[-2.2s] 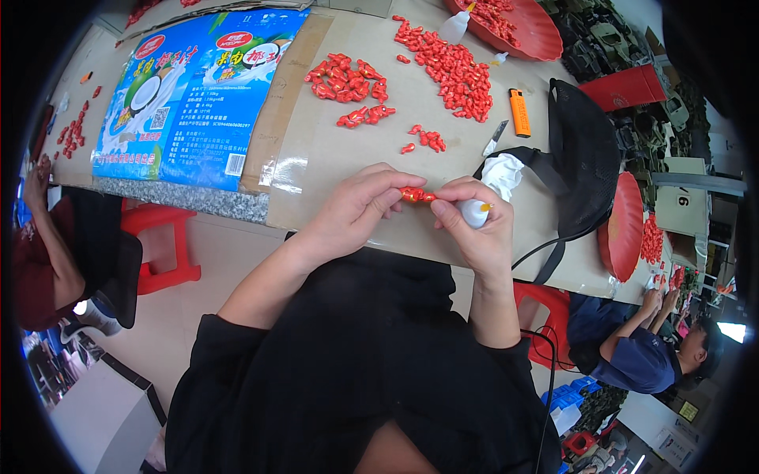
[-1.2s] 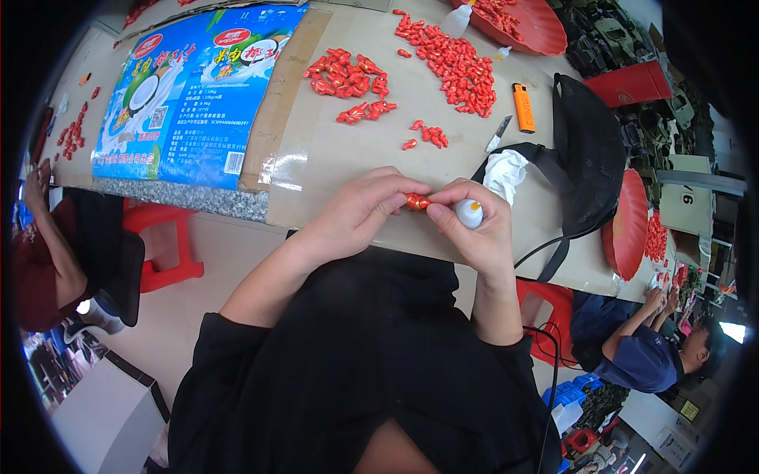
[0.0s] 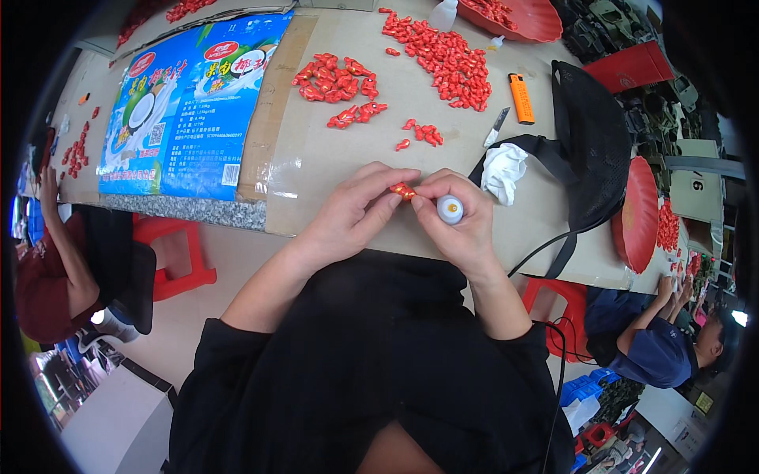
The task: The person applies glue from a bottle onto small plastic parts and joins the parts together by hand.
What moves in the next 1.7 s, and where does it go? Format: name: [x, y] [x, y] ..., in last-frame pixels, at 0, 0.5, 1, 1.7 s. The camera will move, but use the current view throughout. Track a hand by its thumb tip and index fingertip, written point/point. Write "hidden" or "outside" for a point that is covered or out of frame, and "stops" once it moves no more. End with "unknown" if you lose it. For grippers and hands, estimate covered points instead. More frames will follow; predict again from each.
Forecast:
white glue bottle with yellow nozzle: [449, 210] [448, 206] [447, 203] [476, 200]
red and gold joined plastic piece: [403, 191] [404, 191] [402, 185] [431, 186]
left hand: [397, 198]/[417, 176] [398, 201]/[418, 176] [396, 197]/[416, 175] [431, 203]/[444, 181]

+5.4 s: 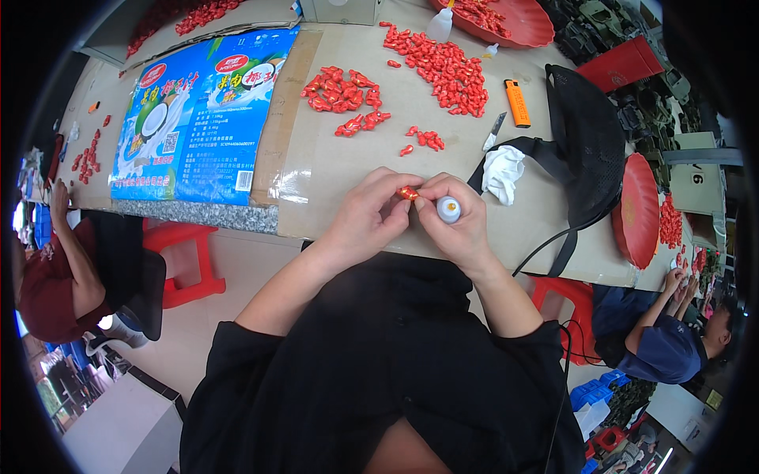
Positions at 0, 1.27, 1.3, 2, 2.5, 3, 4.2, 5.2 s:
white glue bottle with yellow nozzle: [448, 210] [457, 209] [457, 209] [459, 208] [481, 203] [510, 202] [517, 207] [449, 184]
crumpled white tissue: [503, 172] [503, 172] [503, 172] [503, 172] [503, 172] [496, 174] [482, 215] [506, 202]
left hand: [407, 208]/[421, 182] [402, 200]/[414, 179] [402, 201]/[414, 179] [395, 191]/[412, 184] [403, 198]/[415, 181] [404, 197]/[416, 178] [397, 191]/[403, 173] [405, 196]/[412, 177]
right hand: [422, 204]/[426, 202] [426, 202]/[428, 192] [426, 202]/[428, 192] [424, 204]/[429, 199] [440, 196]/[445, 189] [497, 191]/[508, 181] [489, 203]/[496, 199] [420, 191]/[420, 189]

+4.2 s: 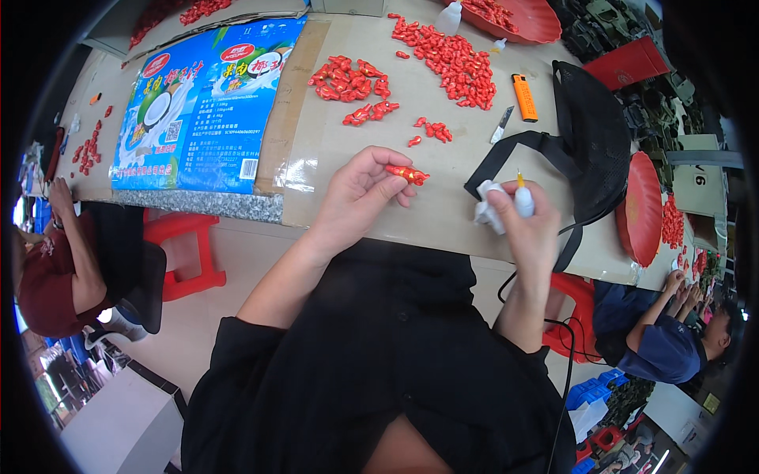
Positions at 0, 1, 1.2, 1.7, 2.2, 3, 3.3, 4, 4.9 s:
white glue bottle with yellow nozzle: [523, 200] [456, 175] [457, 174] [454, 176] [454, 177] [459, 178] [485, 196] [479, 190] [484, 180]
red and gold joined plastic piece: [408, 174] [408, 176] [408, 176] [407, 177] [408, 178] [410, 179] [428, 156] hidden hidden
crumpled white tissue: [489, 207] [521, 195] stops
larger red and gold plastic part: [357, 116] [357, 116] [357, 116] [357, 116] [357, 116] [357, 116] [357, 116] hidden [383, 162]
left hand: [404, 181]/[410, 163] [412, 186]/[419, 168] [414, 184]/[421, 168] [412, 186]/[420, 169] [411, 188]/[418, 172] [409, 187]/[413, 170] [427, 162]/[430, 150] [477, 34]/[486, 27] [376, 157]/[388, 136]
right hand: [495, 196]/[502, 191] [428, 181]/[427, 180] [426, 182]/[426, 180] [421, 184]/[425, 183] [420, 185]/[422, 184] [426, 184]/[427, 178] [455, 194]/[459, 177] [459, 206]/[467, 171] [494, 185]/[489, 162]

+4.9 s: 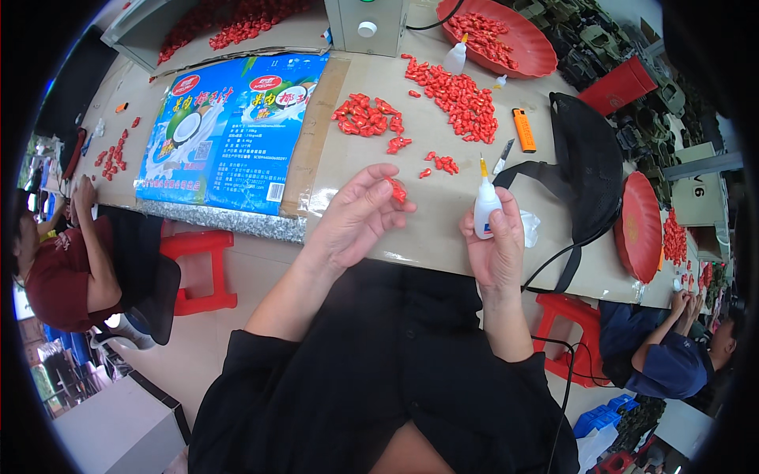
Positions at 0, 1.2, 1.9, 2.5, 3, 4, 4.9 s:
white glue bottle with yellow nozzle: [486, 207] [490, 214] [481, 222] stops
larger red and gold plastic part: [397, 191] [422, 193] stops
left hand: [390, 187]/[401, 169] [429, 210]/[424, 186] stops
right hand: [495, 211]/[491, 191] [492, 220]/[499, 202] [472, 231]/[488, 212] [472, 231]/[488, 212] unknown

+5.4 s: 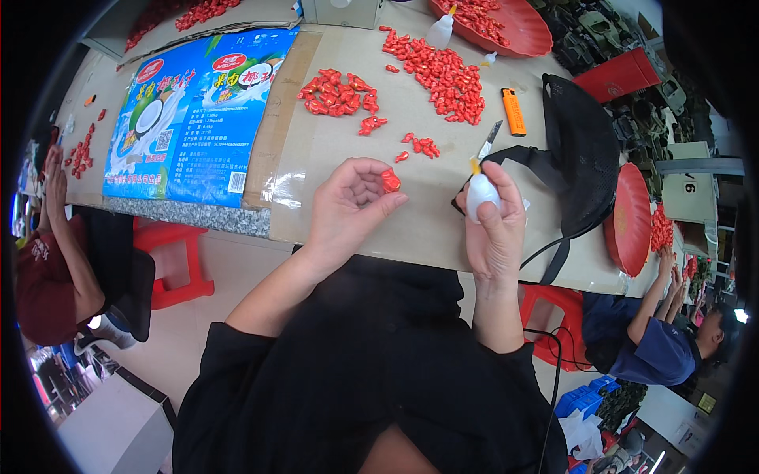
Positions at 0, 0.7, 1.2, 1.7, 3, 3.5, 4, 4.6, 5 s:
white glue bottle with yellow nozzle: [482, 196] [459, 159] [449, 154] [461, 156] [455, 215] [451, 220] [446, 220] [444, 219] [440, 221]
larger red and gold plastic part: [390, 181] [373, 184] [380, 188] [384, 189] [392, 204] stops
left hand: [402, 199]/[390, 172] [384, 202]/[372, 173] [393, 208]/[385, 173] [391, 206]/[381, 181] [384, 208]/[398, 194] [383, 211]/[399, 197] [386, 212]/[400, 199] stops
right hand: [485, 203]/[490, 170] [439, 160]/[451, 151] [438, 155]/[447, 146] [439, 160]/[448, 151] [418, 214]/[419, 204] [413, 217]/[417, 211] stops

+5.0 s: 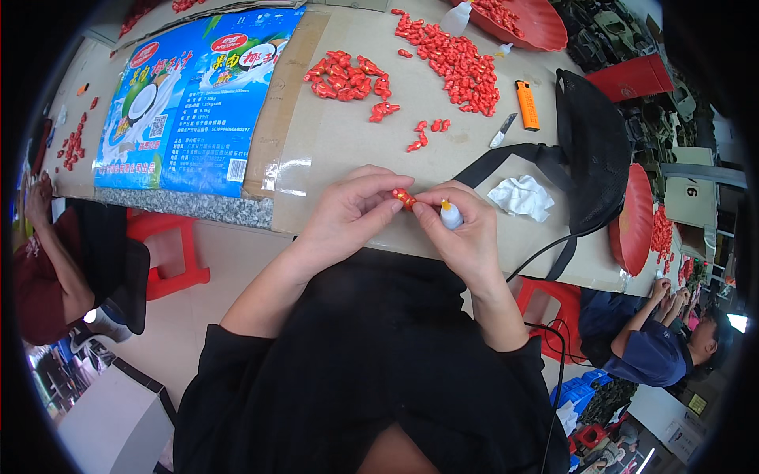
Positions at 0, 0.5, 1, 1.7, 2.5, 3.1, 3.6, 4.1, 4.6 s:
white glue bottle with yellow nozzle: [451, 214] [445, 215] [441, 213] stops

